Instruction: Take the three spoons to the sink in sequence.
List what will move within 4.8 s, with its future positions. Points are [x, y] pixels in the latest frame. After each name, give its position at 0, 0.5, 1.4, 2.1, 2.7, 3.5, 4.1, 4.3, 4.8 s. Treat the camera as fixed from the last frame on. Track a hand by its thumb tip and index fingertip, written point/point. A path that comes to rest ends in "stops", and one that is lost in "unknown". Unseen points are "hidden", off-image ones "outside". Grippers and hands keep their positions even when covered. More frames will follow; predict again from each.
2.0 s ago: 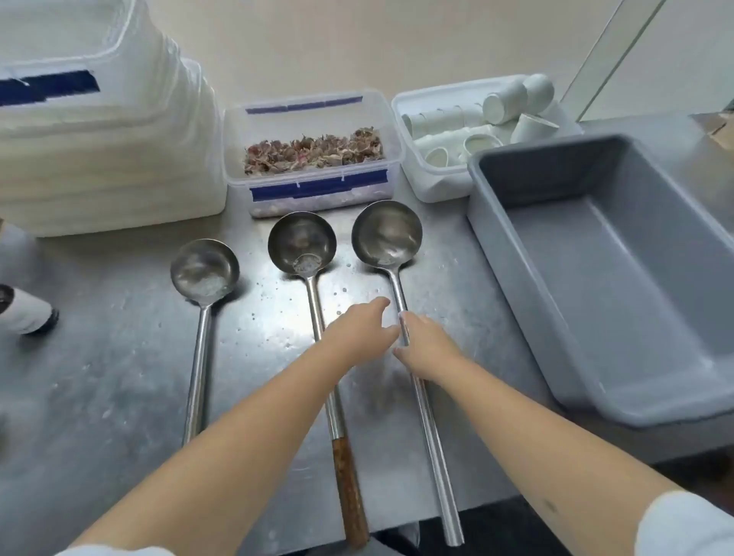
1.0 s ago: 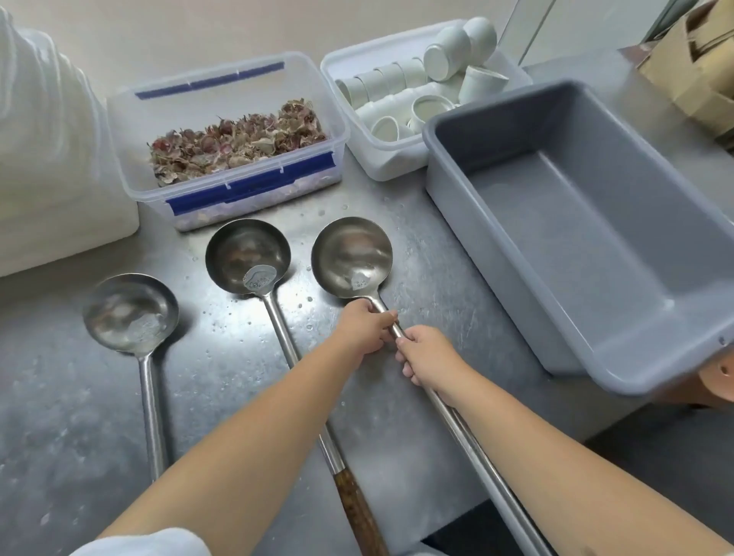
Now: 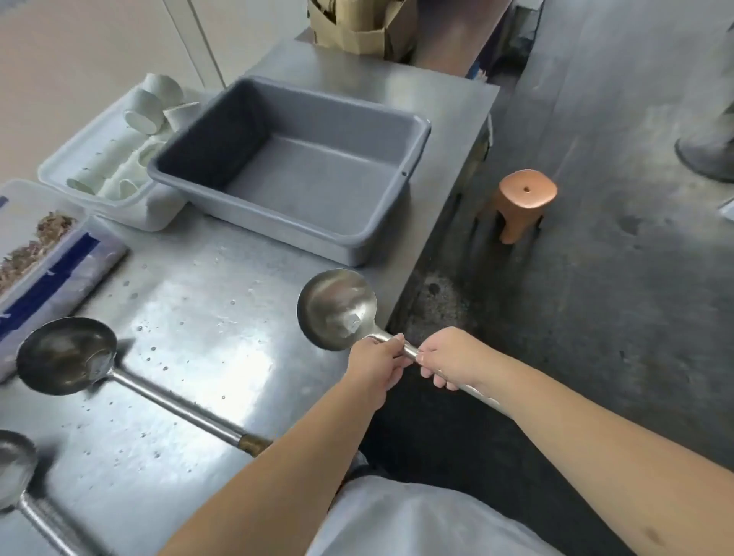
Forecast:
all-steel ladle: [411, 351] [672, 448] outside outside outside outside outside outside outside
left hand: [401, 336]/[403, 345] [649, 405]/[650, 411] outside outside unknown
right hand: [420, 353]/[418, 370] [696, 460]/[679, 462] outside outside unknown

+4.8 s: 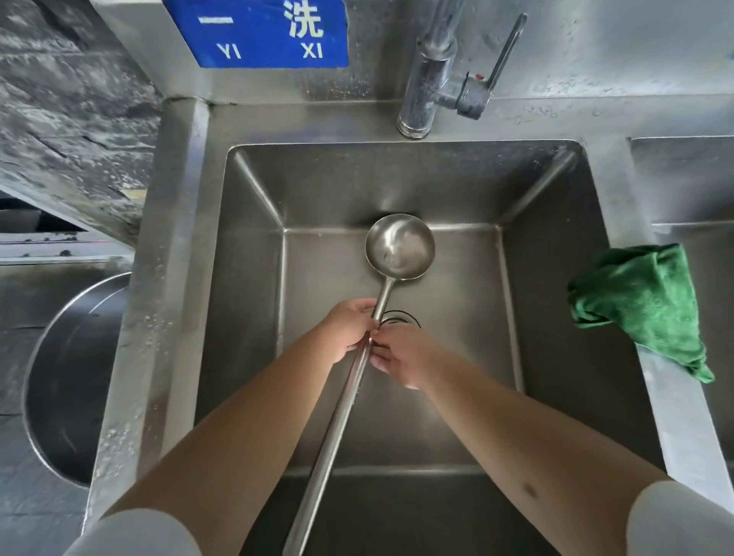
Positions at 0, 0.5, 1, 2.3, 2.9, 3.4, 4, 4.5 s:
all-steel ladle: [360, 363] [362, 338] [377, 347] [377, 347] hidden hidden hidden hidden
left hand: [376, 324]/[386, 309] [384, 319]/[364, 307] [413, 414]/[381, 317] unknown
right hand: [370, 336]/[363, 331] [381, 326]/[383, 324] [424, 460]/[450, 329] unknown

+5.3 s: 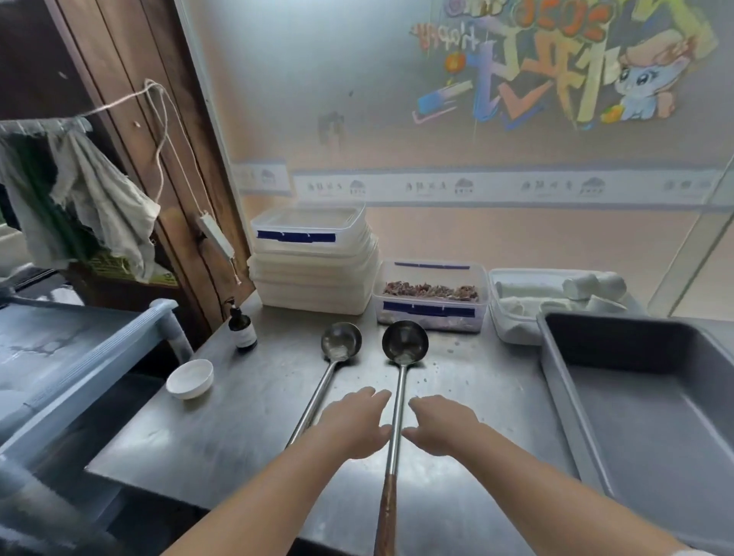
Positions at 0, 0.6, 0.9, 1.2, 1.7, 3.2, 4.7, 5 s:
ladle with dark wooden handle: [397, 424] [397, 424] [397, 424] [396, 419] [399, 423] [452, 417] outside hidden
left hand: [390, 422]/[387, 393] [392, 383]/[392, 372] [399, 378]/[395, 378] [402, 379]/[398, 384] [403, 381]/[403, 382] [443, 386]/[444, 388] outside unknown
right hand: [403, 425]/[415, 415] [395, 389]/[403, 388] [397, 386]/[403, 390] [399, 391]/[399, 396] [398, 399]/[393, 398] [440, 396]/[432, 400] outside unknown

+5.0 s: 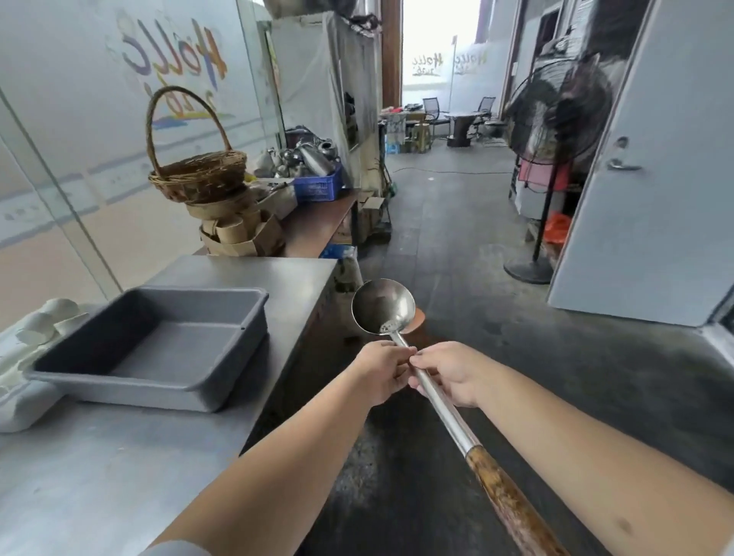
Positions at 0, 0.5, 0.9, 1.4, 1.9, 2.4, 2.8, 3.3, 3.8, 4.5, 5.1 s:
ladle with dark wooden handle: [436, 399] outside outside outside outside outside outside outside outside outside outside
left hand: [415, 354]/[413, 352] [696, 403]/[696, 403] outside outside outside outside outside outside outside outside outside
right hand: [412, 363]/[405, 366] [698, 408]/[686, 408] outside outside outside outside outside outside outside outside unknown

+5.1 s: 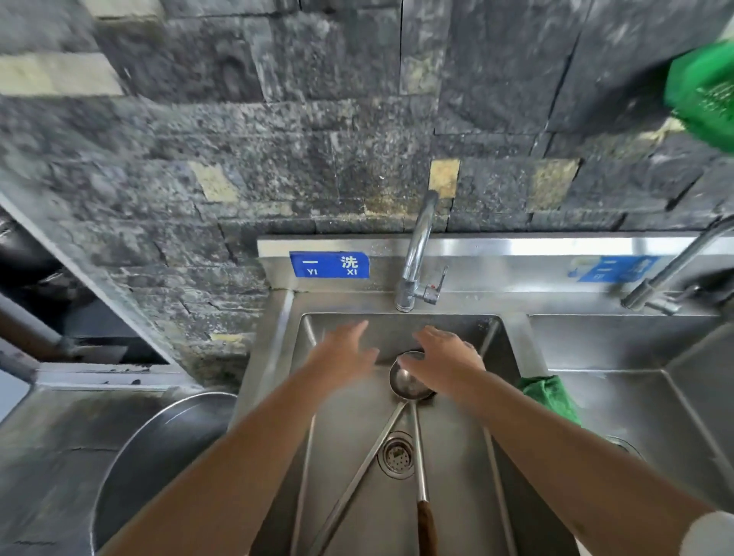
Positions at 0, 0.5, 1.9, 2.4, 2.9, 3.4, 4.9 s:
left hand: [374, 349]/[361, 320] [317, 331]/[322, 295] unknown
right hand: [400, 356]/[413, 346] [374, 347]/[383, 340] unknown

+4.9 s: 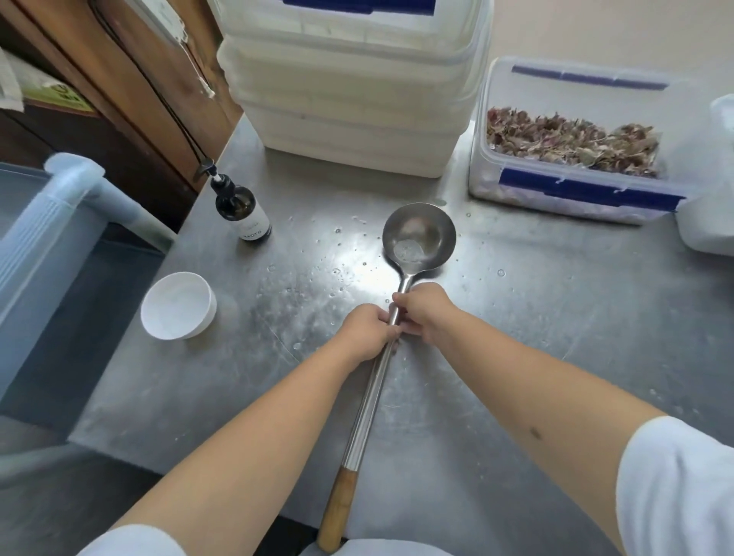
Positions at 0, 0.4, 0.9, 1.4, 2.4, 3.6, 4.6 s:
ladle with light wooden handle: [380, 369] [383, 375] [392, 400] [500, 481] hidden hidden hidden
left hand: [397, 332]/[397, 338] [415, 340]/[401, 346] [443, 375]/[437, 378] [614, 511]/[591, 500] unknown
right hand: [395, 298]/[394, 303] [410, 304]/[406, 311] [459, 328]/[453, 334] [642, 443]/[638, 444] unknown

